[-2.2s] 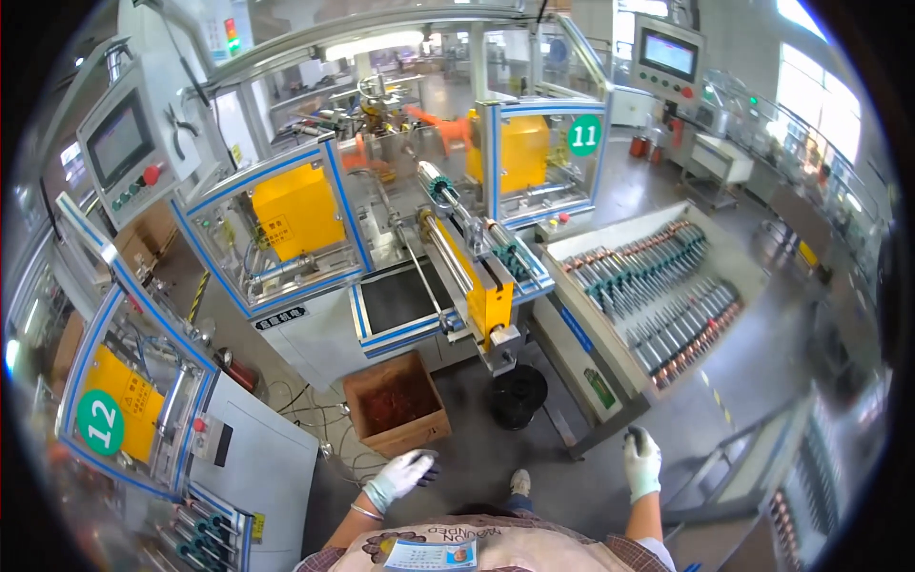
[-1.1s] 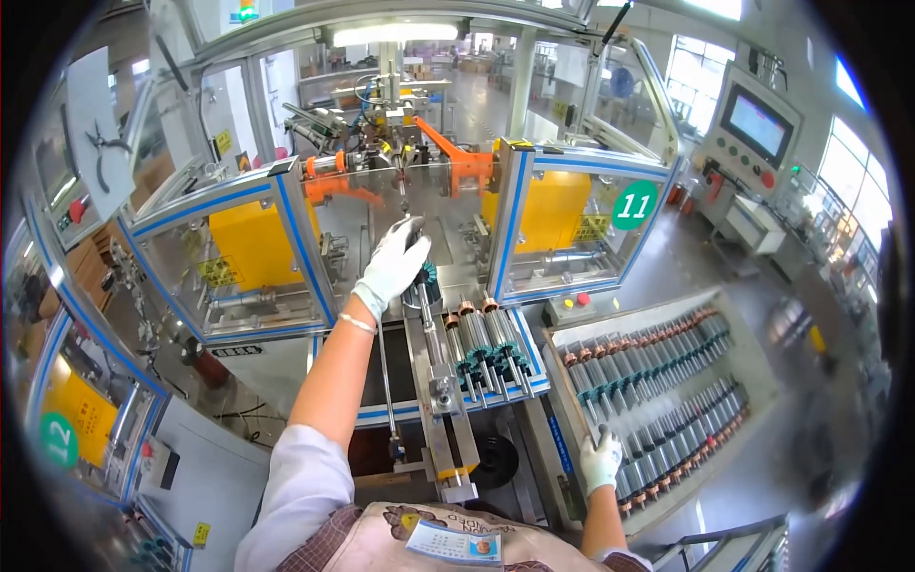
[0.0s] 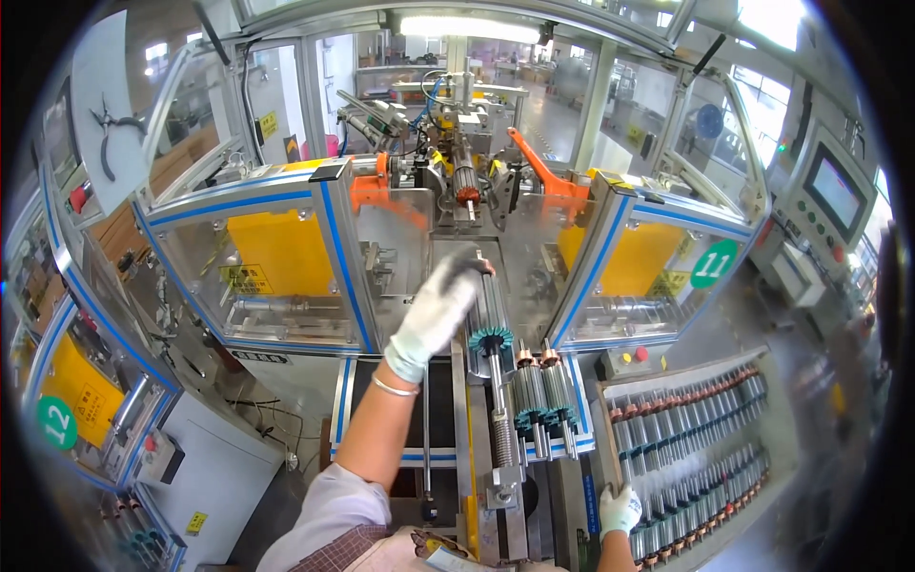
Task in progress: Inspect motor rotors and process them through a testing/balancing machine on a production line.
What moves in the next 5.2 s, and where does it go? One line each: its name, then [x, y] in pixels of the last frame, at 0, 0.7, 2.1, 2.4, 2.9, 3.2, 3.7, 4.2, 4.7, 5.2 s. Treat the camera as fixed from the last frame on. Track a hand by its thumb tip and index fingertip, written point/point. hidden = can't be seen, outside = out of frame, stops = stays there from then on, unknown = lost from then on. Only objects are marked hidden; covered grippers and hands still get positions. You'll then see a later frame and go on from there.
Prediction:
copper-wound motor rotor: [466, 183] [448, 246] [401, 410] [401, 411] [403, 410] [404, 410] [404, 410] [404, 400] [364, 441] hidden
unwound rotor with green ends: hidden [627, 395] [597, 403] [588, 403] [564, 345] [523, 283] [471, 292] [485, 310] [485, 310] hidden
left hand: [474, 272]/[473, 255] [420, 278]/[431, 285] [415, 436]/[382, 406] [415, 436]/[382, 406] [418, 436]/[385, 409] [420, 437]/[385, 410] [421, 435]/[386, 409] [421, 414]/[387, 394] [382, 438]/[401, 429] unknown
right hand: [610, 488]/[624, 488] [612, 401]/[622, 391] [591, 425]/[605, 376] [569, 429]/[611, 358] [558, 367]/[591, 302] [542, 277]/[541, 250] [494, 256]/[481, 262] [532, 293]/[515, 290] [604, 568]/[593, 555] unknown

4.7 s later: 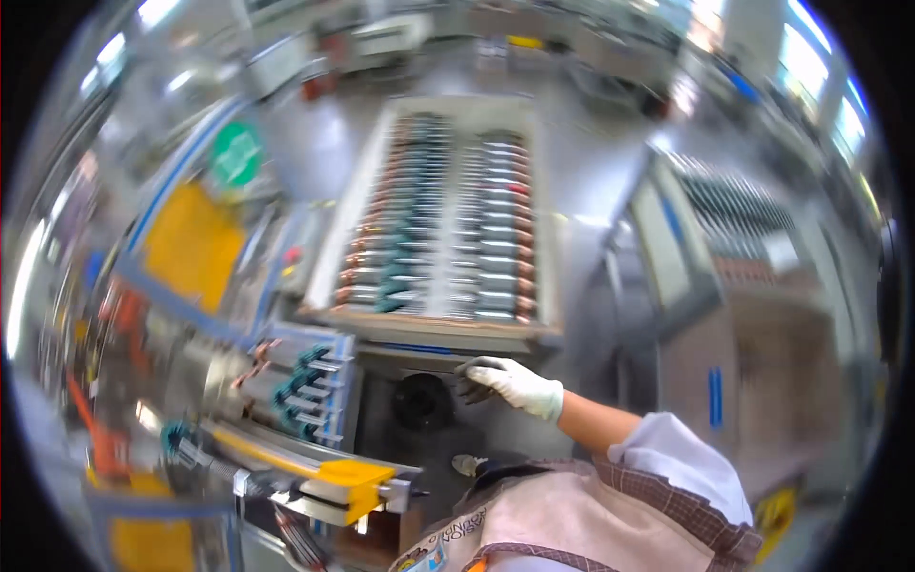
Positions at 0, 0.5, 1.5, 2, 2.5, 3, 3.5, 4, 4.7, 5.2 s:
copper-wound motor rotor: [303, 543] [675, 478] [712, 441] hidden hidden hidden hidden hidden hidden hidden
left hand: [299, 529]/[298, 508] [681, 471]/[677, 460] [726, 413]/[717, 416] [810, 442]/[808, 430] [857, 376]/[854, 370] unknown
right hand: [471, 369]/[457, 372] [725, 509]/[714, 497] [772, 563]/[764, 565] [813, 522]/[808, 522] unknown

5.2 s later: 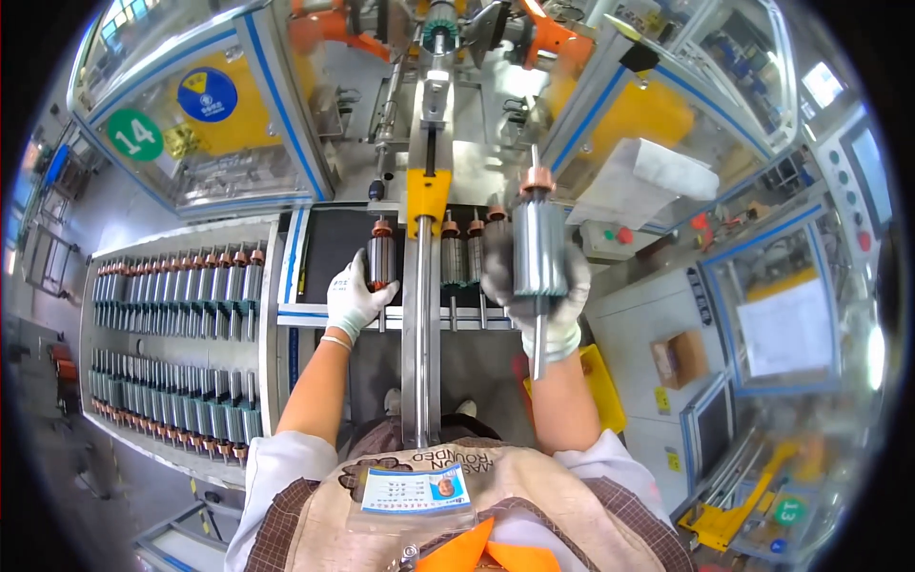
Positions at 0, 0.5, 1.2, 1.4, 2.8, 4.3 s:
copper-wound motor rotor: [382, 259] [378, 260] [373, 259] [374, 260] [313, 320] outside
unwound rotor with green ends: [538, 250] [557, 260] [543, 127] [493, 93] [376, 115] hidden
left hand: [394, 286]/[361, 251] [394, 284]/[361, 251] [400, 286]/[369, 255] [401, 283]/[369, 256] [303, 285]/[318, 276] outside
right hand: [538, 265]/[538, 212] [511, 293]/[574, 211] [530, 107]/[524, 88] [472, 69]/[454, 70] [560, 451]/[549, 441] outside

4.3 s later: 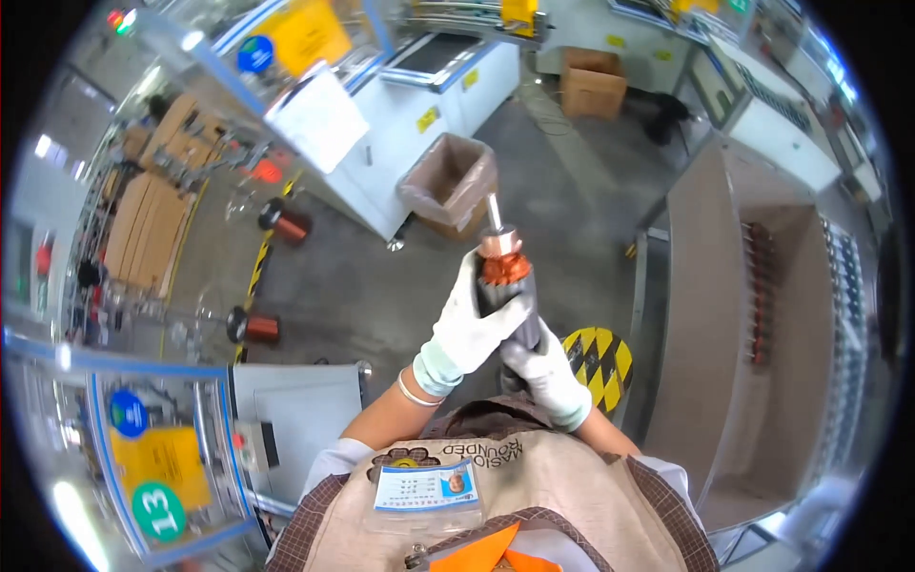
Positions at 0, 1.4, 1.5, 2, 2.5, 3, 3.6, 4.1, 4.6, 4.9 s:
copper-wound motor rotor: [508, 293] [688, 109] [690, 115] [692, 140] [686, 158] [679, 195] [693, 210] [714, 188] [709, 179] [702, 183]
left hand: [523, 305]/[503, 251] [702, 106]/[691, 100] [704, 114]/[694, 107] [705, 139]/[698, 128] [694, 161]/[693, 142] [687, 206]/[690, 174] [705, 223]/[711, 190] [727, 199]/[727, 169] [714, 166]/[703, 160] [704, 166]/[694, 164]
right hand: [508, 345]/[498, 325] [679, 124]/[672, 124] [683, 129]/[675, 127] [681, 150]/[676, 147] [673, 169]/[671, 159] [666, 209]/[668, 184] [685, 221]/[686, 185] [700, 211]/[695, 192] [718, 192]/[697, 208] [716, 192]/[692, 214]

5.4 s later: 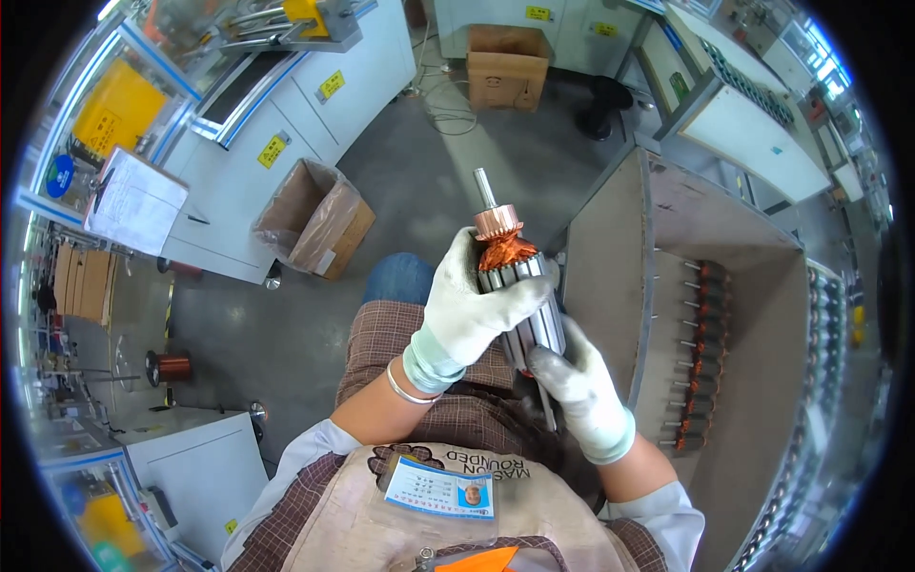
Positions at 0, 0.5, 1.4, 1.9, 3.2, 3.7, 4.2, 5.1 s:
copper-wound motor rotor: [518, 300] [507, 307] [477, 332] [452, 434] [495, 480] [485, 354] [512, 327] [510, 338]
left hand: [541, 283]/[517, 236] [526, 296]/[537, 232] [507, 304]/[519, 245] [538, 357]/[531, 262] [537, 381]/[551, 296] [487, 351]/[516, 256] [462, 334]/[521, 256] [441, 334]/[526, 267]
right hand: [543, 341]/[520, 340] [591, 316]/[505, 358] [578, 328]/[503, 379] [508, 367]/[514, 319] [525, 366]/[558, 312] [529, 398]/[551, 342] [537, 420]/[546, 356] [535, 448]/[537, 364]

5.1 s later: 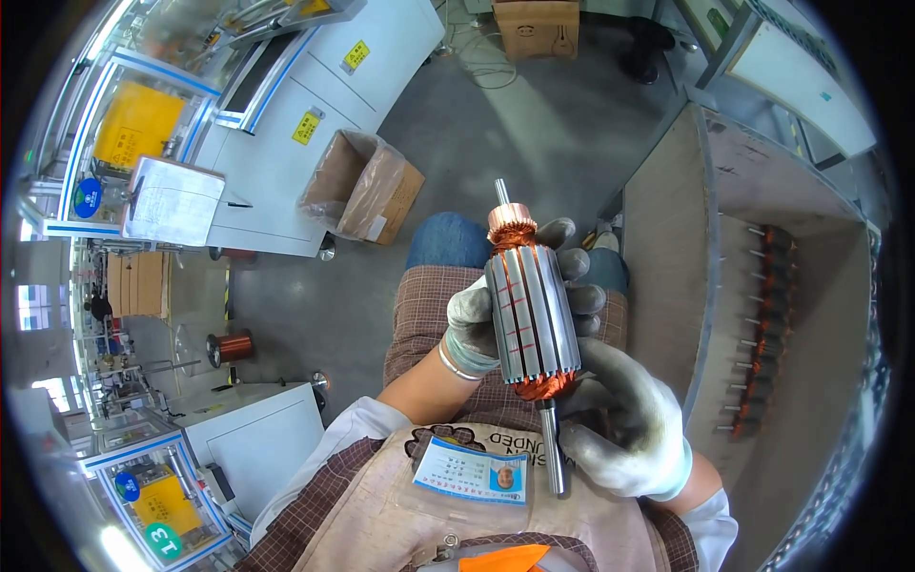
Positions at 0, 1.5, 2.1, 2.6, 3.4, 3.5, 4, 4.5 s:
copper-wound motor rotor: hidden [706, 300] [706, 300] [706, 300] [707, 298] [721, 307] [782, 342] [603, 282]
copper-wound motor rotor: [530, 315] [701, 356] [786, 396] [733, 450] [745, 443] stops
left hand: [467, 305]/[567, 221] [642, 369]/[677, 240] [704, 411]/[742, 397] [688, 409]/[717, 397] [696, 416]/[722, 393] [696, 419]/[726, 394] [768, 347]/[761, 284] [643, 293]/[628, 205]
right hand: [576, 435]/[582, 338] [692, 337]/[604, 334] [746, 392]/[749, 384] [726, 443]/[714, 454] [695, 294]/[678, 292] [711, 313]/[694, 317] [718, 389]/[710, 364] [574, 303]/[589, 233]

